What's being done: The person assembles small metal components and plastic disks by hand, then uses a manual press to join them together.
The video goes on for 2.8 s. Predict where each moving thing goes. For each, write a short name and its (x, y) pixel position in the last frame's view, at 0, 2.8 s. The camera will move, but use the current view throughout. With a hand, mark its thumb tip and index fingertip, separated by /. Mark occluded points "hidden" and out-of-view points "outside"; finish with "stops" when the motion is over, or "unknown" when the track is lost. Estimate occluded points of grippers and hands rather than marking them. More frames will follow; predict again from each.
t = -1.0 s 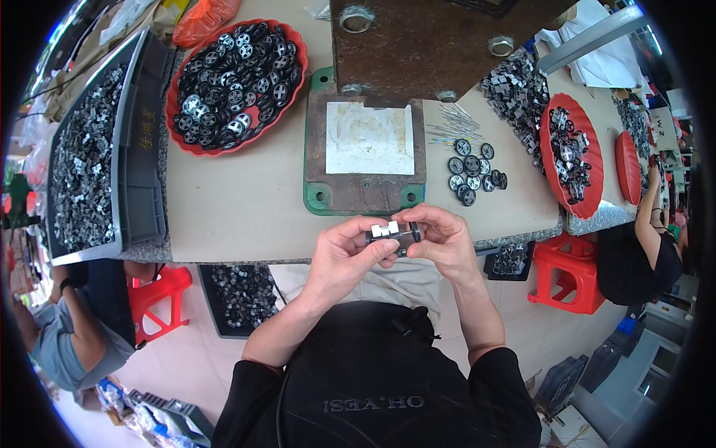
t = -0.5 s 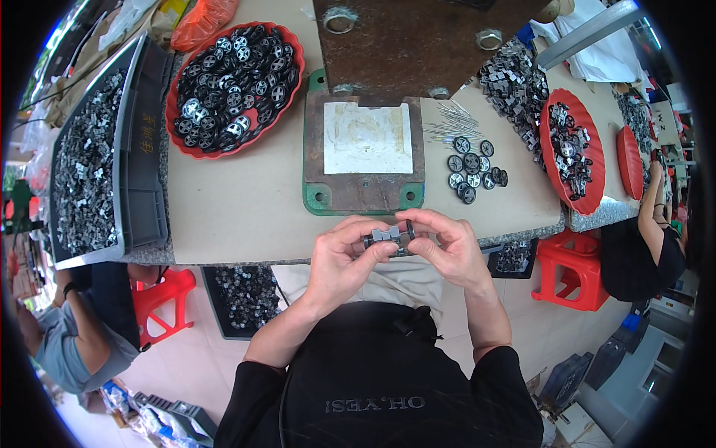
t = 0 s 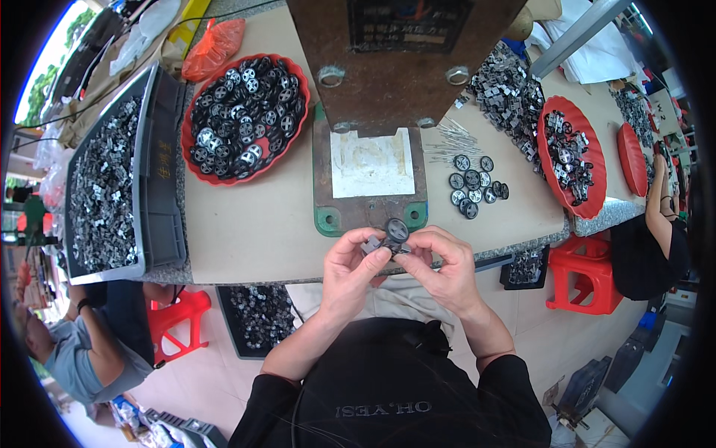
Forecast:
metal bracket with black plastic wheels: (387, 239) (374, 151)
left hand: (383, 250)/(379, 233) (372, 160)/(358, 147)

